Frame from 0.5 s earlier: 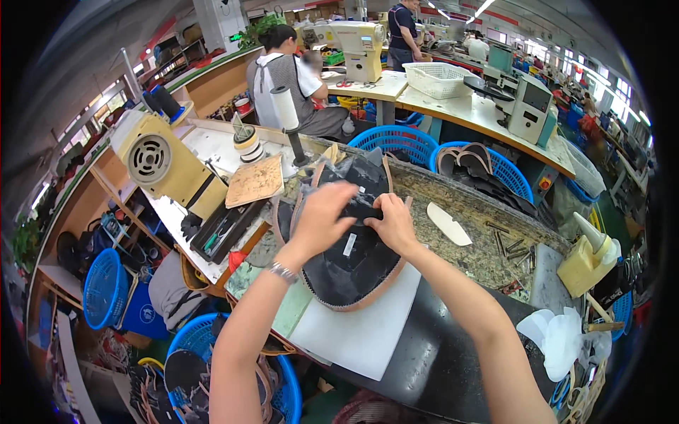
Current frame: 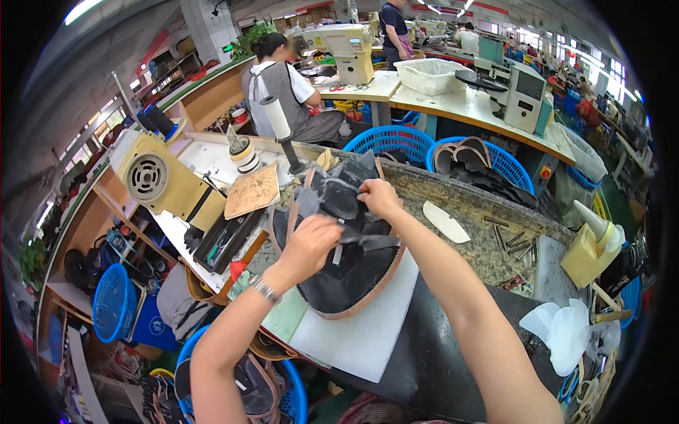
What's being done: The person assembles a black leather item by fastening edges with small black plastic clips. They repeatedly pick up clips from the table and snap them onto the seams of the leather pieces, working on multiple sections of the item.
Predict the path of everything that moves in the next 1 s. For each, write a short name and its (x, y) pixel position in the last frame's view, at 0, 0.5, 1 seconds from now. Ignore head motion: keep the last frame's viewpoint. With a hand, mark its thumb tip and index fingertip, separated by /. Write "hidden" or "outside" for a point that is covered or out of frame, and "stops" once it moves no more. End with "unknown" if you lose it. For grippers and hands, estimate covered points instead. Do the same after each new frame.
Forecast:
black leather shoe upper with tan trim: (348, 270) (340, 379) (491, 421)
left hand: (330, 243)/(335, 237) (264, 351)/(269, 350) (469, 387)/(461, 382)
right hand: (355, 200)/(357, 193) (346, 204)/(351, 185) (522, 396)/(523, 388)

